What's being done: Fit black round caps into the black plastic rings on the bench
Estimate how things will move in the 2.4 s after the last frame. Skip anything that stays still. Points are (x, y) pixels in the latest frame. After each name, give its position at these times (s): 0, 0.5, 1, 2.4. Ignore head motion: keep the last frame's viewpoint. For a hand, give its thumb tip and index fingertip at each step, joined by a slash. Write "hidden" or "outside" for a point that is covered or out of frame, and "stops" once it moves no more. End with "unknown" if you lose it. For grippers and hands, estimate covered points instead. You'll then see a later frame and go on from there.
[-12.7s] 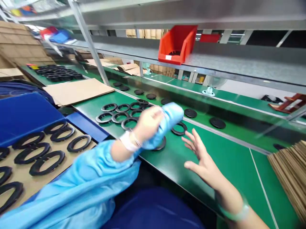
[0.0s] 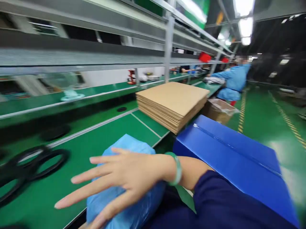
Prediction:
light blue work smock: (125, 184) (141, 199) (139, 185) (96, 201)
right hand: (108, 196)/(104, 160) (138, 194)/(134, 196) unknown

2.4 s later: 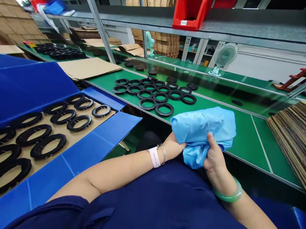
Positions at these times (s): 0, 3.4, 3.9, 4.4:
light blue work smock: (203, 132) (187, 10) outside outside
right hand: (206, 133)/(202, 128) (186, 6)/(189, 3) (183, 8)/outside (204, 100)/(202, 99)

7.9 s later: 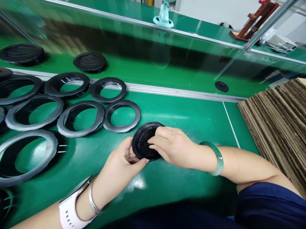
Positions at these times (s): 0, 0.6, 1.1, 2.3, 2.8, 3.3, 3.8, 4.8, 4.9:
black plastic ring: (149, 142) (147, 141) (147, 146) (165, 54) (156, 60) stops
black round cap: (149, 141) (149, 145) (147, 146) (166, 50) (156, 58) stops
black plastic ring: (122, 116) (122, 116) (122, 116) (125, 122) (143, 134) (141, 129) (138, 130) stops
black round cap: (221, 86) (221, 86) (221, 86) (221, 86) (212, 83) (154, 102) (137, 129) (139, 131) (139, 131)
left hand: (150, 157)/(142, 148) (151, 156)/(141, 139) (144, 149)/(139, 134) (114, 135)/(120, 126) (134, 141)/(140, 126) (140, 144)/(136, 136) (143, 145)/(133, 131) (144, 146)/(135, 134) (144, 147)/(134, 135)
right hand: (151, 145)/(151, 144) (151, 143)/(142, 132) (149, 132)/(153, 130) (158, 82)/(156, 72) (210, 84)/(211, 82) (151, 101)/(149, 100) (137, 133)/(138, 131) (140, 136)/(141, 134) (139, 135)/(140, 133)

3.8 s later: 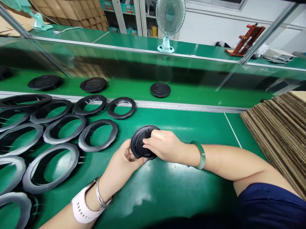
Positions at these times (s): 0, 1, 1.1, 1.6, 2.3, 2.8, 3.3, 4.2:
black plastic ring: (146, 142) (147, 144) (147, 144) (147, 146) (144, 140) (144, 144) (144, 146) (186, 94)
black round cap: (146, 142) (147, 143) (147, 144) (147, 145) (142, 140) (141, 145) (134, 151) (187, 95)
left hand: (150, 156)/(141, 144) (151, 158)/(143, 146) (151, 159)/(142, 147) (149, 161)/(141, 148) (149, 156)/(137, 139) (139, 144)/(139, 139) (139, 147)/(140, 142) (164, 172)/(165, 150)
right hand: (145, 145)/(146, 144) (148, 148)/(148, 147) (147, 147)/(147, 146) (145, 149)/(148, 148) (150, 131)/(148, 124) (142, 140)/(144, 131) (140, 146)/(143, 134) (168, 106)/(171, 95)

